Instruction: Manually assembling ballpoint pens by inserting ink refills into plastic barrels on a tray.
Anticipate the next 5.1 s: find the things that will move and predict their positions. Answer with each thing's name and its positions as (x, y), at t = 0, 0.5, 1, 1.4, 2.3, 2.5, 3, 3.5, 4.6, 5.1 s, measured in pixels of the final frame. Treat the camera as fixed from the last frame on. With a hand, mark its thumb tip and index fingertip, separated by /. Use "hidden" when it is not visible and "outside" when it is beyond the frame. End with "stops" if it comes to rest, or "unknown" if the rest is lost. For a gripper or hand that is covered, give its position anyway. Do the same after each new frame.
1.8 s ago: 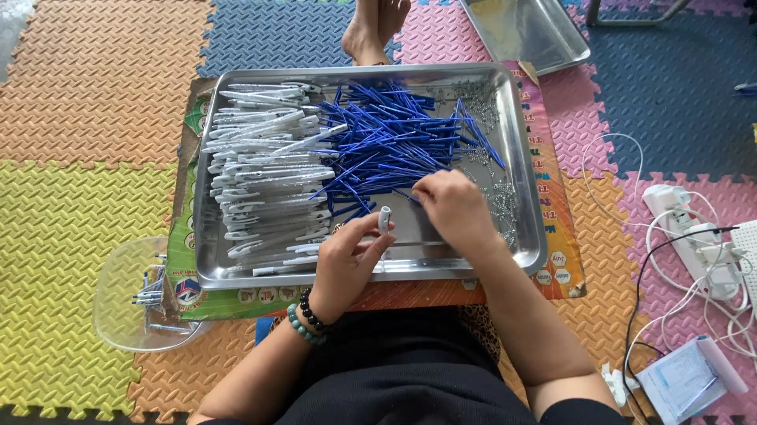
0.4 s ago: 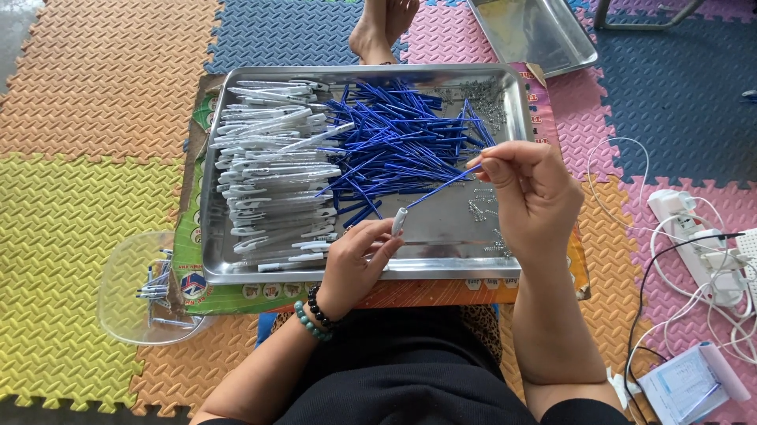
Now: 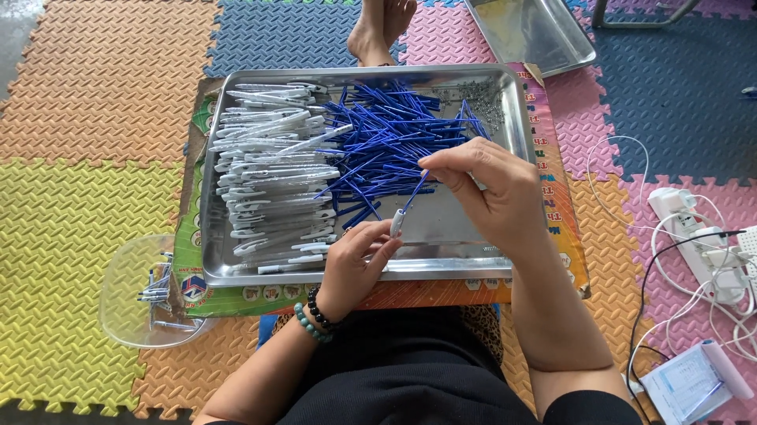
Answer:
left hand: (398, 244)/(397, 219) (398, 243)/(398, 220) (394, 237)/(392, 214) (398, 240)/(394, 218) (397, 242)/(396, 220) (395, 240)/(396, 219) (395, 239)/(396, 218) (394, 237)/(393, 216) (201, 232)/(198, 220) (299, 256)/(304, 248)
right hand: (437, 162)/(426, 161) (418, 188)/(423, 184) (416, 189)/(414, 176) (406, 192)/(404, 162) (402, 197)/(399, 193) (399, 200)/(398, 197) (400, 204)/(398, 200) (406, 186)/(401, 182) (399, 210)/(403, 208) (403, 205)/(404, 203)

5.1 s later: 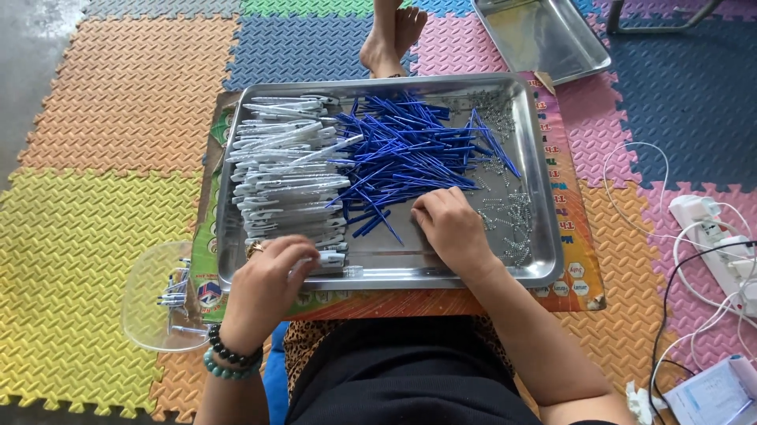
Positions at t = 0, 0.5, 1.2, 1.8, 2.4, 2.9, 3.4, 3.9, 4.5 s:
white pen barrel: hidden (399, 232) (409, 239) (384, 229) (396, 229) (404, 234) (403, 235) (390, 224) (396, 224)
blue ink refill: hidden hidden hidden hidden (417, 200) (450, 189) (413, 212) hidden hidden
left hand: (311, 260)/(316, 252) (403, 244)/(397, 212) (409, 251)/(406, 223) (390, 240)/(378, 211) (397, 242)/(393, 214) (403, 248)/(402, 220) (402, 247)/(401, 221) (394, 238)/(389, 209) (397, 240)/(393, 207)
right hand: (415, 211)/(415, 208) (411, 215)/(411, 206) (420, 226)/(423, 219) (399, 208)/(401, 207) (419, 193)/(419, 189) (428, 205)/(431, 200) (422, 192)/(401, 189) (399, 221)/(399, 216) (427, 194)/(420, 192)

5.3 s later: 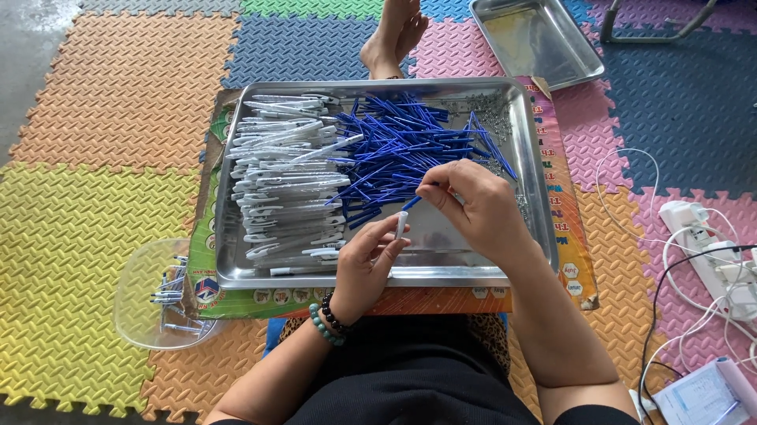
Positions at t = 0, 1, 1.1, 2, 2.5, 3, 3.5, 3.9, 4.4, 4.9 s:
white pen barrel: (401, 226) (399, 224) (399, 224) (403, 226) (403, 227) (245, 250) (130, 266) hidden hidden hidden
left hand: (401, 241)/(399, 210) (397, 238)/(400, 208) (397, 239)/(400, 209) (398, 240)/(403, 211) (399, 241)/(405, 214) (309, 247)/(296, 220) (138, 284)/(123, 268) (248, 241)/(250, 225) (318, 263)/(320, 251) (307, 238)/(308, 217)
right hand: (425, 187)/(421, 184) (412, 196)/(403, 196) (413, 196)/(403, 198) (413, 209)/(403, 212) (415, 208)/(398, 207) (434, 189)/(432, 182) (446, 201)/(451, 199) (445, 200)/(448, 200) (436, 190)/(430, 179) (433, 189)/(429, 175)

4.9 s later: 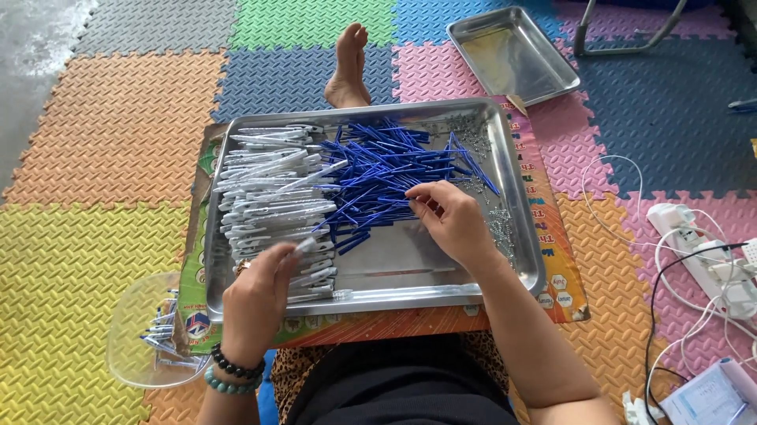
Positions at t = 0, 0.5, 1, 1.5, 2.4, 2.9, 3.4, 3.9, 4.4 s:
white pen barrel: (304, 247) (387, 245) (389, 250) (386, 251) (384, 247) (382, 247) (382, 249) stops
left hand: (290, 264)/(291, 244) (393, 260)/(385, 222) (393, 264)/(384, 230) (391, 265)/(383, 232) (390, 262)/(377, 226) (388, 264)/(372, 225) (388, 264)/(375, 227) (392, 265)/(380, 229) (391, 266)/(382, 231)
right hand: (413, 208)/(407, 195) (392, 230)/(396, 223) (391, 236)/(391, 228) (392, 236)/(394, 227) (405, 206)/(398, 200) (406, 206)/(402, 205) (418, 191)/(422, 162) (429, 193)/(437, 169) (414, 201)/(414, 179)

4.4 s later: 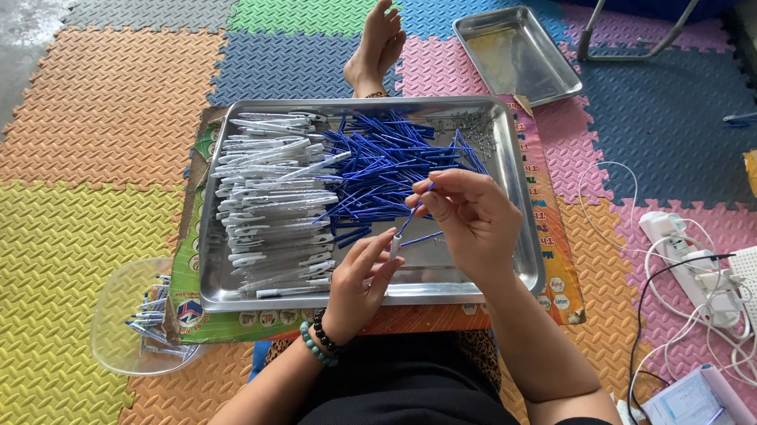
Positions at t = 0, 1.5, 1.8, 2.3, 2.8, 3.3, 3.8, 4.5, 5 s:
short blue pen plunger: hidden hidden hidden (418, 217) (404, 216) (398, 223) (397, 219) (389, 218) (406, 214)
right hand: (429, 197)/(430, 175) (462, 173)/(447, 165) (447, 180)/(444, 177) (418, 209)/(412, 189) (413, 209)/(404, 192) (402, 216)/(393, 201) (400, 218)/(390, 203) (392, 218)/(378, 204) (411, 207)/(403, 201)

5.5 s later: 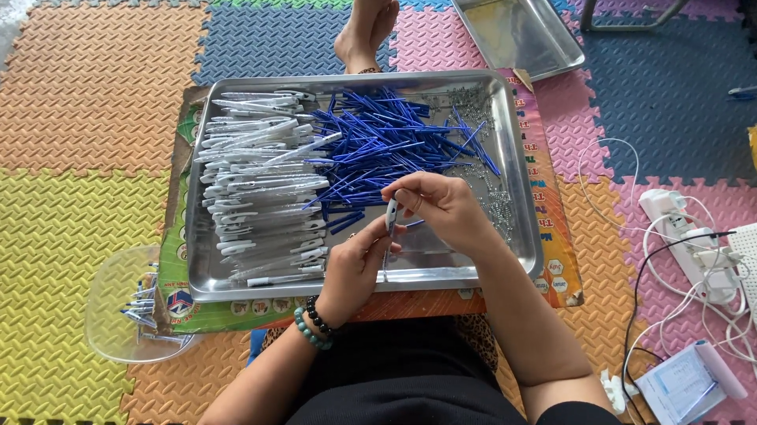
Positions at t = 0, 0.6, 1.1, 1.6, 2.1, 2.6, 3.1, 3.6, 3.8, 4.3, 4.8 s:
white pen barrel: hidden hidden hidden hidden hidden (321, 231) (387, 229) (390, 233) (388, 233) (374, 222) (379, 225)
left hand: (386, 238)/(393, 209) (390, 240)/(397, 212) (214, 244)/(197, 212) (107, 291)/(64, 281) (282, 267)/(284, 257) (306, 243)/(312, 227) (382, 246)/(389, 220) (382, 247)/(393, 224) (381, 248)/(390, 221) (372, 239)/(376, 209) (377, 245)/(379, 211)
right hand: (402, 193)/(388, 191) (400, 201)/(401, 197) (436, 210)/(435, 211) (439, 227)/(443, 227) (437, 229)/(440, 227) (432, 218)/(425, 214) (417, 195)/(420, 169) (391, 218)/(390, 208) (391, 216)/(387, 212) (411, 231)/(415, 227) (415, 186)/(418, 175)

